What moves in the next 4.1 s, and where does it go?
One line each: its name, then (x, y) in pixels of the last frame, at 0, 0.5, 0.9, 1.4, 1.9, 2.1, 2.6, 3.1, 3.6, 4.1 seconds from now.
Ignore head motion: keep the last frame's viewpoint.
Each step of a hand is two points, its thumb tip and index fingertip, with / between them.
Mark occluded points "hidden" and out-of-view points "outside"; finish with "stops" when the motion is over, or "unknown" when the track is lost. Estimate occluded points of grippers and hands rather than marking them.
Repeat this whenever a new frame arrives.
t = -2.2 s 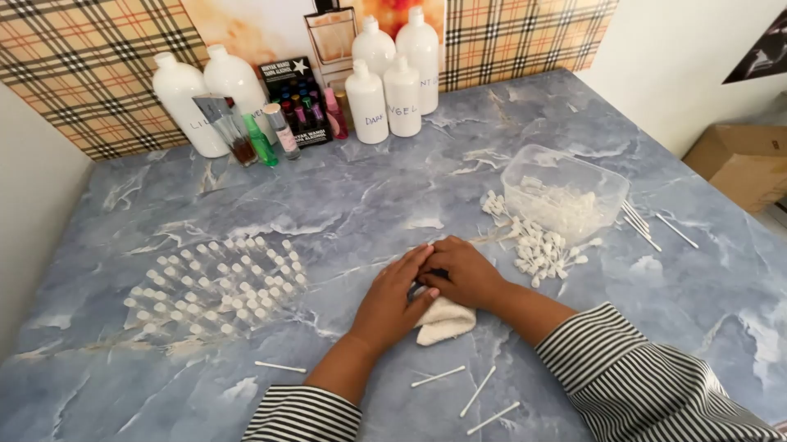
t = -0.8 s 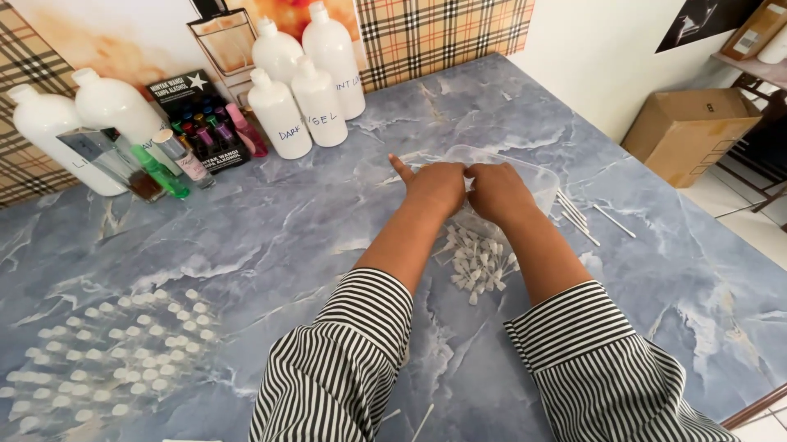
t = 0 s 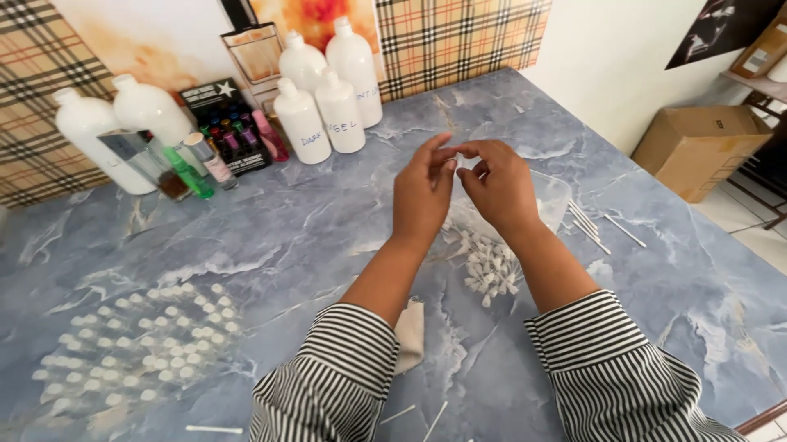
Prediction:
small clear spray pump with thin tube: hidden (368, 250) (362, 277) (357, 281) (357, 281) (357, 280) (358, 278) (359, 281) stops
left hand: (452, 163)/(448, 134) (366, 263)/(353, 238) (358, 292)/(352, 267) (358, 295)/(350, 271) (365, 299)/(351, 277) (360, 295)/(350, 271) (354, 291)/(357, 270) (359, 294)/(361, 272) stops
right hand: (464, 171)/(461, 148) (372, 264)/(366, 236) (364, 293)/(360, 267) (361, 291)/(354, 270) (366, 290)/(356, 272) (367, 287)/(358, 268) (364, 288)/(359, 268) (361, 290)/(356, 271) stops

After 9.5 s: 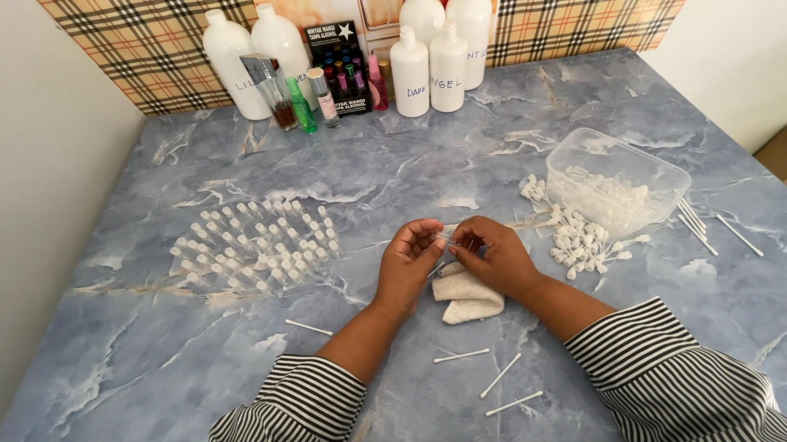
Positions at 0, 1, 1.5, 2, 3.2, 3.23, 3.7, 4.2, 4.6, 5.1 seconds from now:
right hand: (451, 248)/(454, 239) (453, 246)/(456, 236) (456, 240)/(457, 231) (454, 243)/(454, 234) (451, 251)/(452, 242) (451, 251)/(452, 243) (448, 254)/(450, 246) (454, 242)/(452, 233) (457, 241)/(455, 234) (459, 231)/(455, 224)

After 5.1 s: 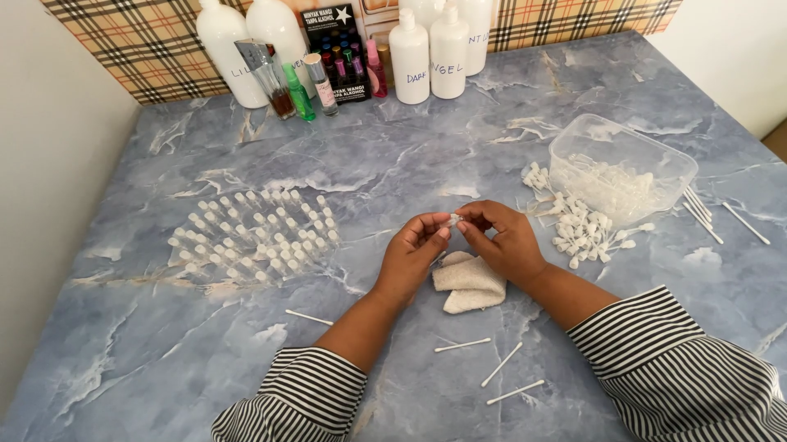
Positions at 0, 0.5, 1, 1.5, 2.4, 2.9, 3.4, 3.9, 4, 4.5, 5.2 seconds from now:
small off-white cloth: (470, 282) (470, 282) (470, 282) (470, 282) (470, 282) (470, 282) (470, 282) (469, 247) (467, 248) (462, 258) (460, 261)
left hand: (447, 230)/(447, 215) (447, 233)/(444, 212) (448, 231)/(444, 212) (446, 234)/(439, 210) (452, 234)/(449, 218) (452, 233)/(451, 215) (432, 223)/(433, 211) (441, 228)/(442, 213) (447, 231)/(445, 215) (449, 233)/(444, 217) (443, 230)/(442, 212)
right hand: (460, 221)/(456, 213) (458, 227)/(457, 217) (461, 223)/(459, 212) (459, 230)/(458, 221) (461, 223)/(460, 213) (460, 222)/(457, 212) (461, 260)/(460, 250) (472, 215)/(476, 209) (465, 218)/(468, 205) (457, 230)/(460, 222) (454, 235)/(458, 227)

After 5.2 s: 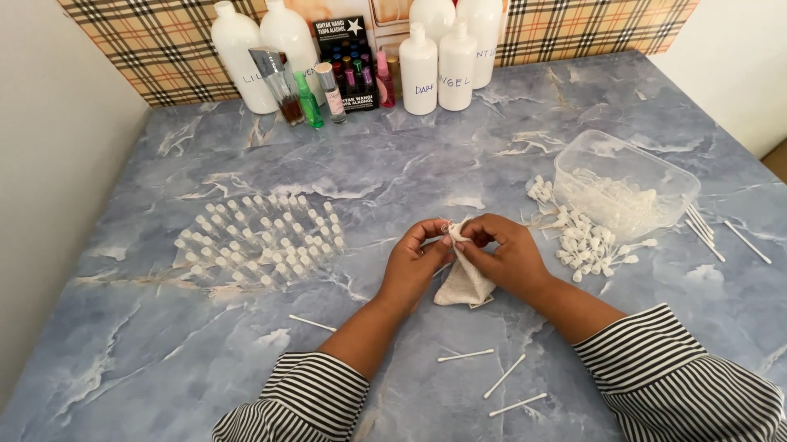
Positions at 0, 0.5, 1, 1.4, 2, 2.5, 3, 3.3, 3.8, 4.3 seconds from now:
small clear spray pump with thin tube: (446, 237) (447, 232) (450, 235) (454, 237) (458, 241) (463, 243) (438, 226) (426, 218) (425, 220) (433, 226)
small off-white cloth: (465, 270) (465, 268) (464, 268) (466, 268) (471, 274) (471, 275) (470, 274) (482, 297) (473, 292) (473, 292)
white cotton swab: (437, 270) (437, 270) (437, 270) (437, 270) (437, 270) (437, 270) (437, 270) (437, 270) (433, 278) (470, 221)
left hand: (448, 239)/(447, 222) (453, 241)/(452, 221) (452, 242)/(450, 229) (450, 238)/(449, 234) (464, 246)/(456, 235) (469, 251)/(463, 238) (443, 230)/(443, 221) (423, 220)/(424, 210) (426, 224)/(428, 210) (437, 232)/(436, 220)
right hand: (459, 244)/(463, 237) (459, 241)/(461, 232) (456, 244)/(456, 230) (457, 245)/(456, 230) (462, 237)/(461, 227) (470, 232)/(469, 223) (469, 238)/(469, 228) (464, 254)/(471, 265) (444, 275)/(445, 274) (494, 217)/(494, 221)

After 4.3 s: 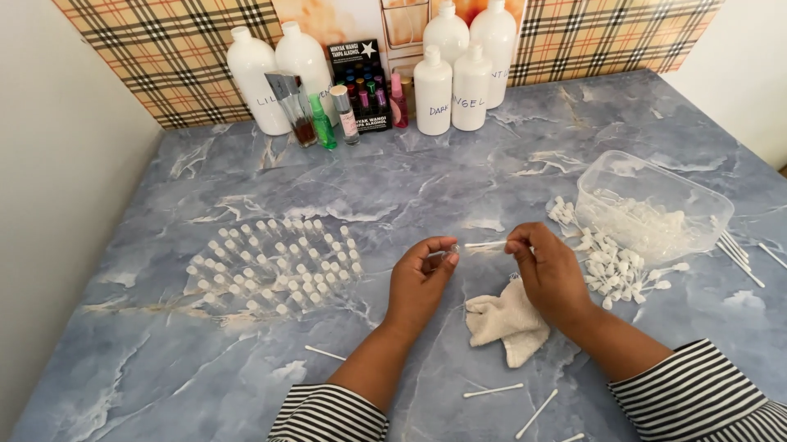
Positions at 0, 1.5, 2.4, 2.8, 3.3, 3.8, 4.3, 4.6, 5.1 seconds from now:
small clear spray pump with thin tube: (450, 249) (457, 264) stops
white cotton swab: (489, 244) (477, 260) (476, 266) stops
left hand: (455, 255)/(454, 243) (472, 270)/(462, 248) (474, 275)/(468, 253) stops
right hand: (514, 240)/(513, 243) (494, 260)/(491, 260) (494, 267)/(494, 266) (493, 267)/(490, 271) (493, 271)/(498, 273) (491, 270)/(492, 275) (493, 275)/(492, 278) (494, 273)/(491, 273) (496, 271)/(490, 269)

